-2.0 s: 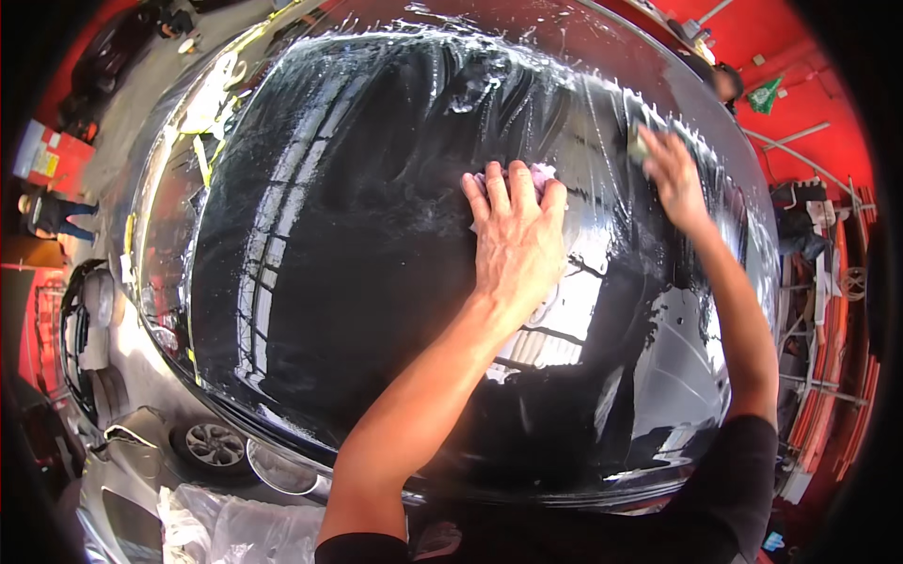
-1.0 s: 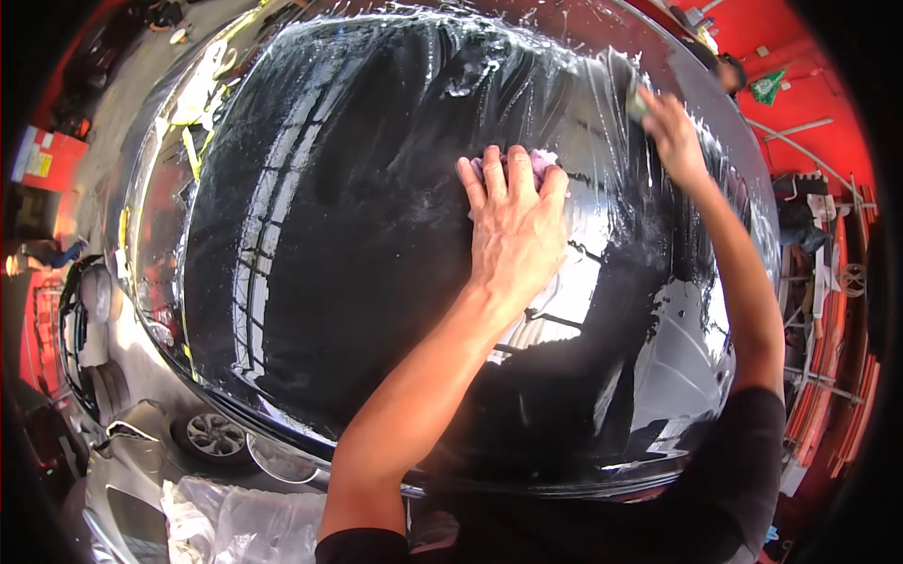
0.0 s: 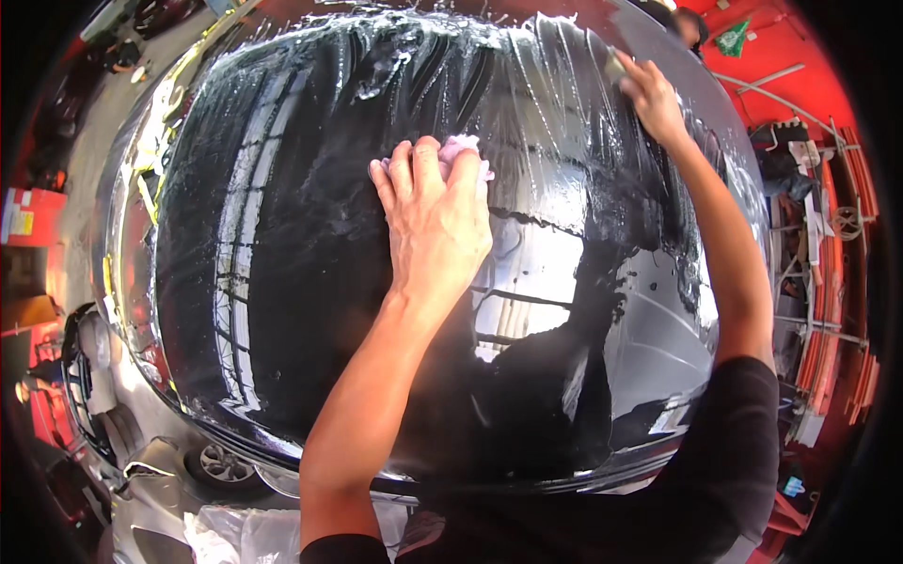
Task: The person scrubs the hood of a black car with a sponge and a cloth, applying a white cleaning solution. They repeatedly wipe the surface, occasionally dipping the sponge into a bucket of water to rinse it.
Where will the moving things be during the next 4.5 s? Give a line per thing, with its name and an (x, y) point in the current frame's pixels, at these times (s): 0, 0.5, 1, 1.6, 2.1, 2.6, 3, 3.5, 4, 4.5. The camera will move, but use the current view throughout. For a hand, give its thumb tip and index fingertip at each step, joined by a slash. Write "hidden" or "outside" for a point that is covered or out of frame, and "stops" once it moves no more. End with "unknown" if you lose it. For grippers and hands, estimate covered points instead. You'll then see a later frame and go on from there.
pink cloth: (451, 157) (461, 156) (465, 159) (441, 160) (432, 161) (427, 161) (443, 160) (425, 161) (431, 159) (424, 161)
yellow and gray sanding sponge: (618, 68) (639, 68) (653, 70) (635, 84) (600, 80) (585, 81) (576, 52) (567, 72) (597, 98) (614, 123)
left hand: (472, 190)/(468, 155) (475, 188)/(478, 154) (476, 187)/(478, 157) (458, 190)/(454, 160) (448, 189)/(446, 158) (447, 191)/(443, 162) (465, 190)/(458, 163) (441, 200)/(444, 164) stops
right hand: (625, 80)/(615, 53) (644, 77)/(640, 53) (653, 78)/(653, 57) (637, 96)/(634, 70) (607, 92)/(600, 65) (593, 98)/(584, 68) (584, 65)/(578, 39) (578, 82)/(568, 52) (604, 114)/(597, 82) (624, 142)/(615, 108)

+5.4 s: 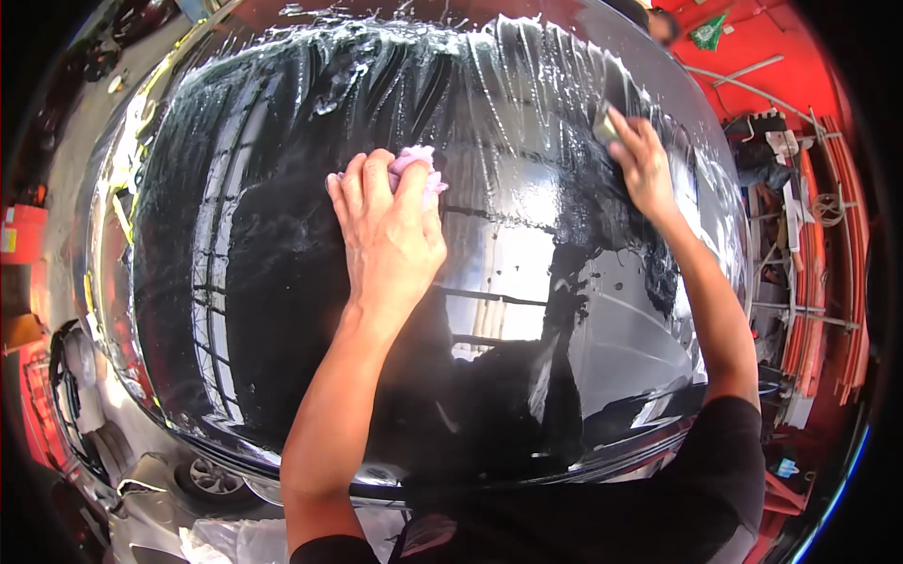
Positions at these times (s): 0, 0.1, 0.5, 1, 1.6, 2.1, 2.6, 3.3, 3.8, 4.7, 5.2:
pink cloth: (408, 166) (409, 167) (404, 167) (406, 167) (439, 161) (440, 160) (437, 162) (402, 169) (409, 168) (384, 145) (670, 306)
yellow and gray sanding sponge: (608, 125) (604, 122) (583, 120) (549, 110) (562, 34) (558, 24) (579, 34) (595, 130) (618, 148) (616, 409) (610, 411)
left hand: (421, 201)/(424, 170) (423, 205)/(424, 171) (416, 204)/(418, 166) (426, 199)/(420, 174) (465, 196)/(457, 171) (463, 193)/(459, 167) (458, 195)/(453, 168) (417, 199)/(419, 166) (426, 202)/(424, 168) (397, 151)/(390, 118) (693, 348)/(695, 323)
right hand: (614, 144)/(610, 111) (611, 140)/(602, 106) (590, 139)/(582, 105) (559, 125)/(544, 87) (569, 43)/(560, 17) (564, 31)/(556, 6) (583, 45)/(578, 20) (605, 148)/(598, 111) (625, 168)/(620, 133) (596, 428)/(626, 408) (584, 423)/(612, 407)

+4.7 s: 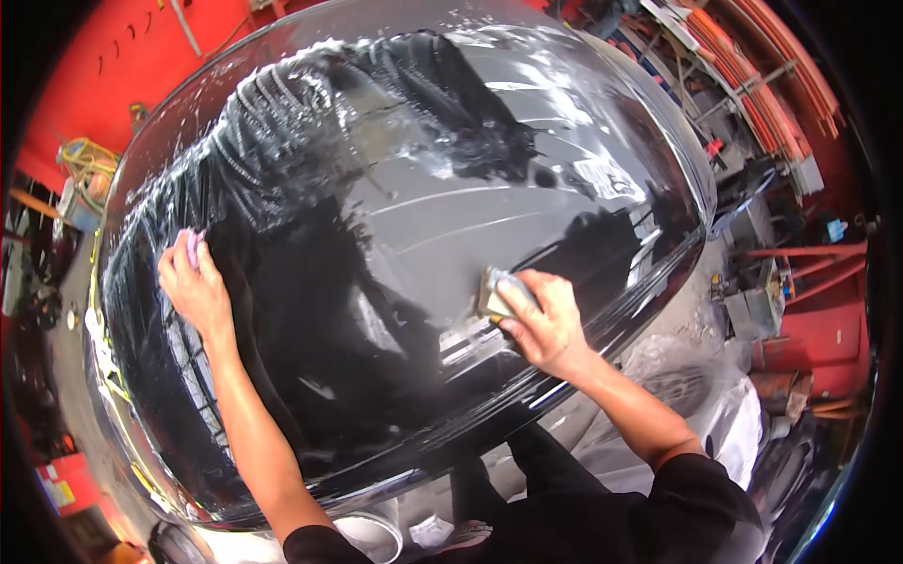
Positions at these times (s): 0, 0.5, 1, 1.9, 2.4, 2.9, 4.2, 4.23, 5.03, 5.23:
pink cloth: (190, 247) (509, 169) (195, 244) (396, 271) (651, 189) (487, 263) (360, 126) (422, 99) (217, 343) (231, 234)
yellow and gray sanding sponge: (499, 295) (504, 301) (499, 297) (598, 265) (710, 277) (666, 191) (669, 188) stops
left hand: (199, 244)/(184, 231) (575, 183)/(558, 161) (215, 224)/(196, 215) (436, 243)/(393, 220) (682, 212)/(680, 197) (510, 266)/(477, 243) (383, 136)/(359, 131) (434, 120)/(411, 114) (235, 336)/(197, 349) (246, 225)/(208, 223)
right hand: (504, 326)/(500, 285) (491, 330)/(489, 296) (502, 325)/(501, 287) (605, 287)/(597, 250) (713, 289)/(710, 274) (662, 198)/(670, 182) (669, 197)/(675, 180) stops

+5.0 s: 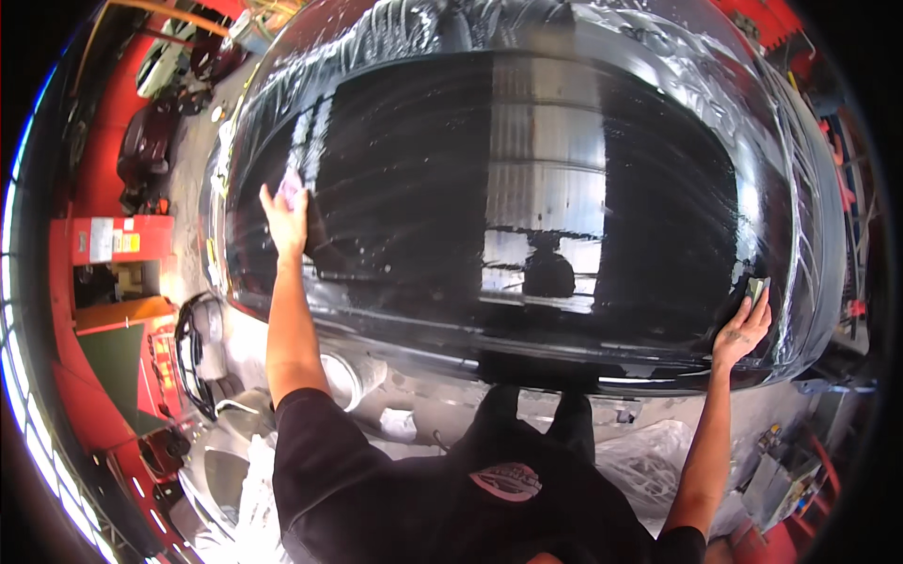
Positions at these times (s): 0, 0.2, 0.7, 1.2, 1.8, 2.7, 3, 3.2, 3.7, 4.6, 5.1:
pink cloth: (291, 189) (327, 122) (704, 97) (602, 8) (620, 39) outside (781, 157) (678, 13) (792, 220) (785, 225) (686, 240)
yellow and gray sanding sponge: (756, 290) (756, 296) (752, 295) (742, 298) (735, 289) (732, 307) (731, 304) (727, 307) (733, 298) (769, 306) (664, 490)
left hand: (303, 190)/(277, 187) (339, 119)/(314, 108) (691, 102)/(684, 82) (619, 26)/(605, 16) (642, 67)/(623, 43) (624, 9)/outside (773, 147)/(773, 142) (697, 39)/(686, 25) (782, 225)/(791, 217) (776, 237)/(783, 228) (679, 265)/(688, 233)
right hand: (748, 298)/(765, 287) (746, 303)/(765, 291) (742, 306)/(761, 294) (728, 312)/(751, 297) (720, 304)/(745, 286) (716, 328)/(741, 301) (712, 327)/(740, 299) (712, 328)/(737, 301) (717, 319)/(741, 294) (751, 326)/(774, 314) (658, 490)/(668, 489)

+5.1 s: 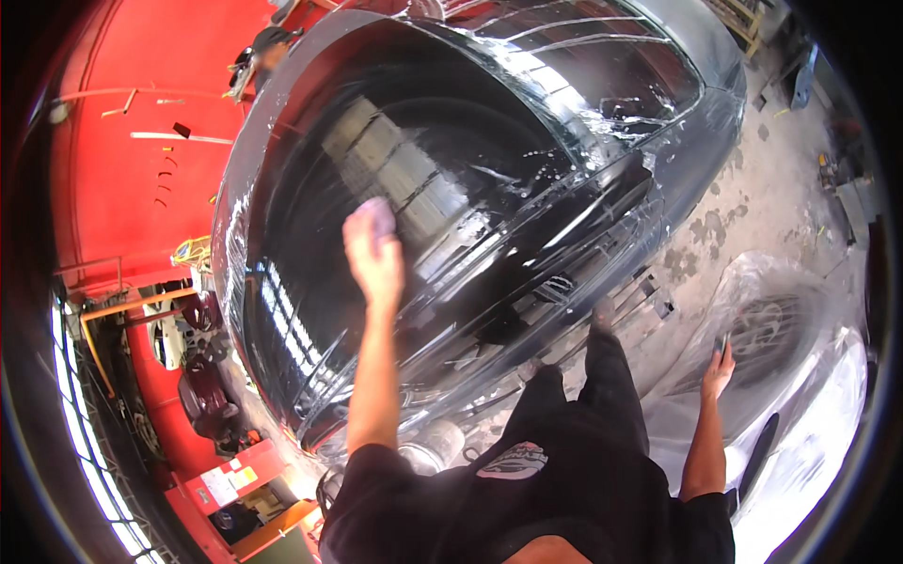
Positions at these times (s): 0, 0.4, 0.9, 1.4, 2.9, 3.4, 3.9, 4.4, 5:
pink cloth: (377, 219) (460, 127) (484, 199) (313, 362) (291, 416) (290, 428) (289, 397) (286, 400) (292, 380)
yellow and gray sanding sponge: (722, 345) (708, 350) (694, 312) (646, 326) (316, 343) (324, 333) (319, 337) (317, 343) (296, 350)
left hand: (391, 234)/(376, 213) (476, 148)/(467, 122) (488, 230)/(477, 204) (325, 364)/(312, 356) (297, 413)/(293, 413) (296, 424)/(293, 424) (298, 400)/(286, 396) stops
right hand: (716, 351)/(728, 340) (706, 358)/(715, 343) (694, 318)/(698, 299) (648, 334)/(650, 313) (326, 347)/(308, 339) (337, 339)/(317, 330) (333, 343)/(312, 335) (329, 348)/(311, 339) (305, 353)/(288, 347)

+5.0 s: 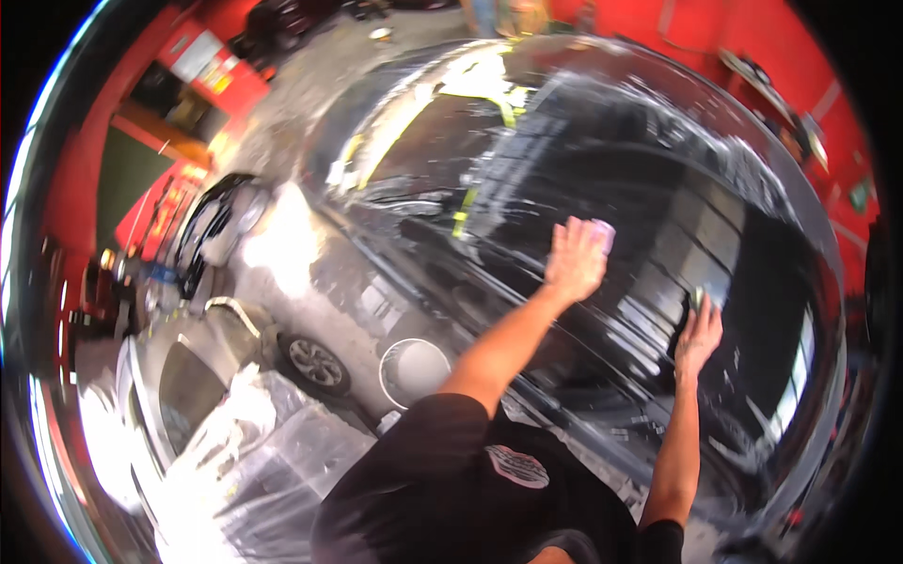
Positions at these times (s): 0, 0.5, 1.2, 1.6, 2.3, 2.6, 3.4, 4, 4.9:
pink cloth: (598, 235) (601, 238) (590, 237) (595, 242) (597, 233) (600, 230) (580, 252) stops
yellow and gray sanding sponge: (700, 300) (699, 296) (688, 296) (691, 294) (689, 301) (694, 300) (692, 297) (691, 337) (690, 295)
left hand: (599, 259)/(595, 233) (615, 273)/(612, 238) (599, 263)/(604, 235) (599, 268)/(602, 237) (608, 260)/(610, 239) (613, 257)/(616, 238) (427, 200)/(461, 211) (505, 331)/(480, 294) (535, 331)/(541, 319)
right hand: (696, 314)/(710, 296) (696, 306)/(710, 290) (686, 305)/(702, 288) (680, 305)/(699, 287) (683, 312)/(701, 294) (688, 313)/(707, 295) (685, 301)/(703, 283) (638, 306)/(661, 279) (683, 321)/(708, 303)

